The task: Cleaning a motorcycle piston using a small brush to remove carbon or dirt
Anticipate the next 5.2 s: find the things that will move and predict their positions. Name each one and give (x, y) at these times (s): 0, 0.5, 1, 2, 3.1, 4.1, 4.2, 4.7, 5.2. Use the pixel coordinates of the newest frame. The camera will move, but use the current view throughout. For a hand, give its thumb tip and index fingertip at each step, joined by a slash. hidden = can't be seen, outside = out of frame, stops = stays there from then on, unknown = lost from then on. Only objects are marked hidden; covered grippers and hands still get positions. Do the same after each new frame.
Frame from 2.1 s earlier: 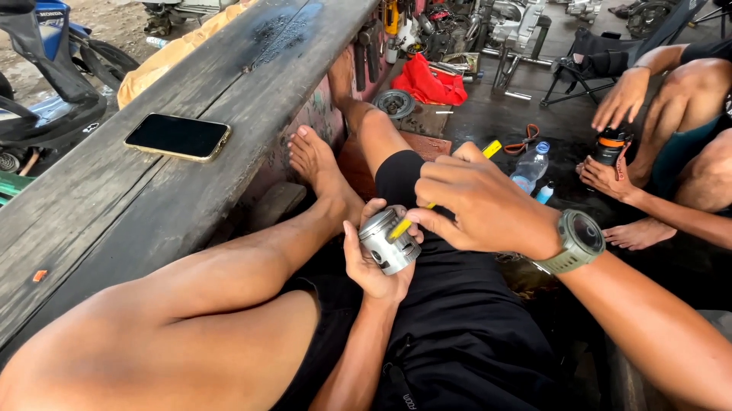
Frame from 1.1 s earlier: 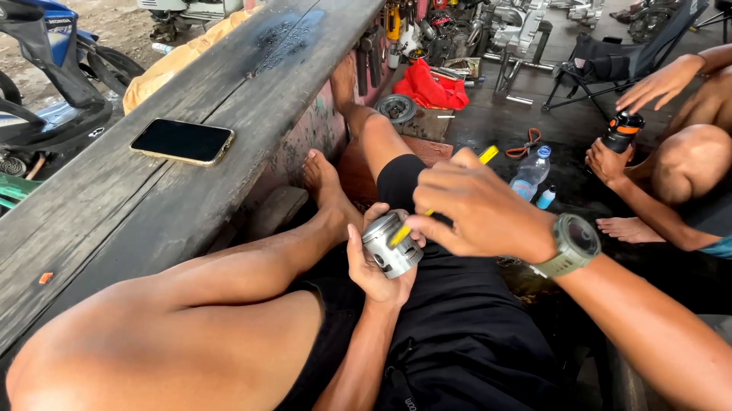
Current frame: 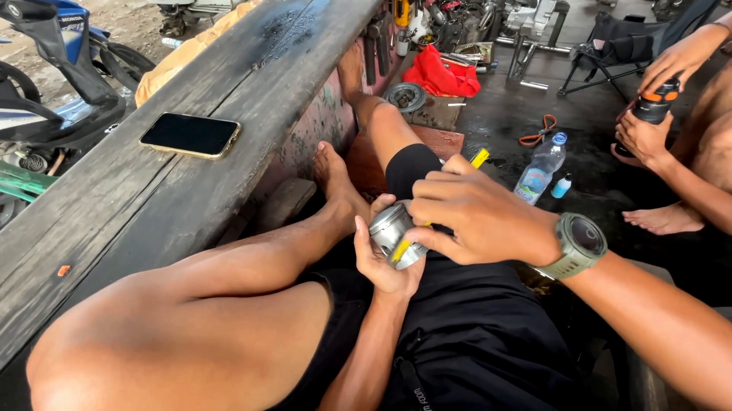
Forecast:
small yellow brush: (439, 205) (450, 188) (445, 196) (449, 192) (458, 178) (460, 175) (450, 187) (456, 180) (448, 189)
left hand: (358, 217)/(394, 202) (359, 219)/(395, 203) (354, 220)/(391, 199) (355, 218)/(402, 184) (356, 220)/(402, 184) (356, 224)/(401, 186) stops
right hand: (407, 237)/(430, 227) (414, 216)/(444, 214) (410, 228)/(434, 218) (413, 221)/(443, 212) (425, 204)/(452, 195) (430, 197)/(450, 190) (418, 210)/(439, 207) (426, 202)/(448, 194) (418, 209)/(439, 206)

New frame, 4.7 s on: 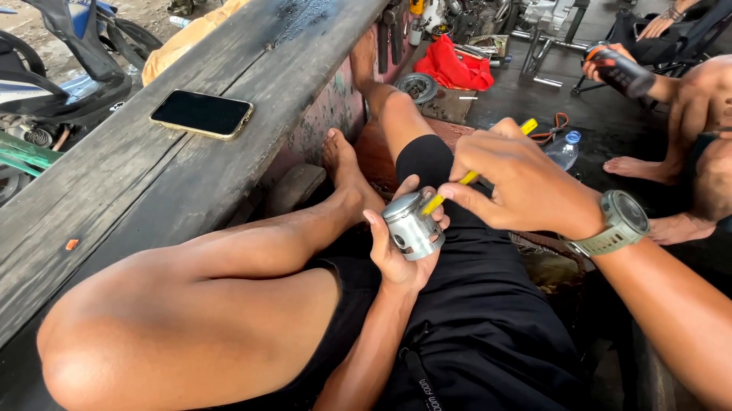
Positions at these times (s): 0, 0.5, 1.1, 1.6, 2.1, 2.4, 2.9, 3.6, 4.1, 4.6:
right hand: (443, 192)/(466, 185) (435, 199)/(457, 197) (440, 203)/(462, 194) (439, 191)/(462, 189) (438, 196)/(460, 192) (432, 201)/(454, 204) (437, 195)/(459, 191) (437, 202)/(457, 201) (452, 191)/(472, 188) (442, 200)/(458, 198)

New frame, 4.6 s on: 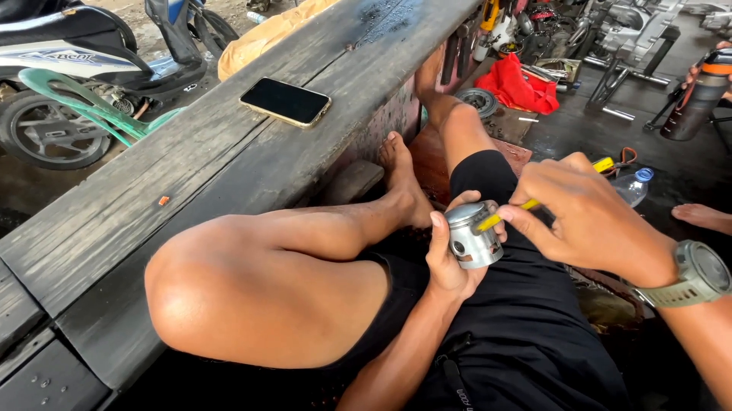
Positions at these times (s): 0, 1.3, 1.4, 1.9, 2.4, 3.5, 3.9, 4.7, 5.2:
small yellow brush: (541, 198) (542, 195) (542, 196) (559, 185) (549, 190) (543, 196) (547, 191) (544, 194) (541, 196)
right hand: (505, 216)/(521, 216) (505, 210)/(525, 214) (503, 213)/(523, 218) (519, 200)/(542, 201) (513, 206)/(532, 207) (508, 214)/(528, 213) (510, 210)/(532, 211) (506, 212)/(531, 211) (500, 213)/(525, 214)

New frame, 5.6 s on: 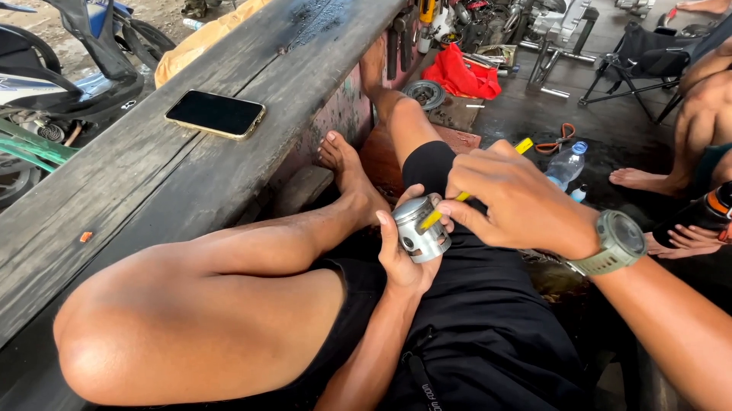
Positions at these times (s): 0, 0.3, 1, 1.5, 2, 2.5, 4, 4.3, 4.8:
small yellow brush: (474, 186) (475, 183) (483, 180) (476, 184) (478, 183) (479, 183) (461, 200) (469, 189) (468, 192)
left hand: (379, 212)/(421, 189) (379, 211)/(423, 189) (380, 212)/(424, 189) (374, 216)/(417, 187) (377, 215)/(420, 187) (385, 211)/(427, 187) (370, 211)/(406, 185) stops
right hand: (440, 207)/(461, 207) (441, 206)/(464, 203) (449, 200)/(471, 196) (442, 204)/(453, 198) (447, 204)/(454, 197) (452, 203)/(461, 193) (423, 212)/(443, 209) (430, 203)/(452, 198) (427, 210)/(448, 204)

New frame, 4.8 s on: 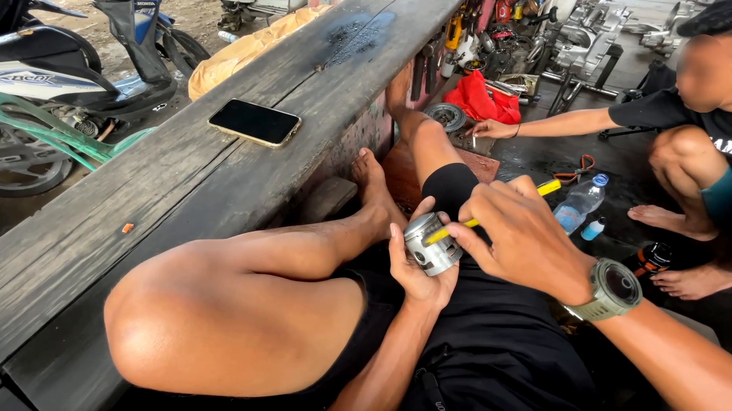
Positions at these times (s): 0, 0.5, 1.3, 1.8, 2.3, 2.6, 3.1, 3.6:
silver metal piston: (433, 244) (433, 244) (434, 244) (437, 243) (439, 242) (436, 242) (432, 240) (409, 235)
small yellow brush: (492, 213) (489, 216) (500, 203) (496, 214) (504, 206) (506, 205) (513, 201) (483, 220)
left hand: (394, 225)/(431, 201) (394, 224)/(433, 201) (395, 224)/(436, 200) (396, 226)/(436, 201) (401, 223)/(439, 197) (397, 225)/(435, 195) (401, 222)/(431, 187) (376, 214)/(413, 187)
right hand: (451, 228)/(472, 223) (452, 229)/(474, 226) (465, 217)/(483, 212) (463, 234)/(476, 226) (474, 221)/(482, 213) (476, 218)/(481, 210) (486, 218)/(500, 204) (475, 235)/(473, 220)

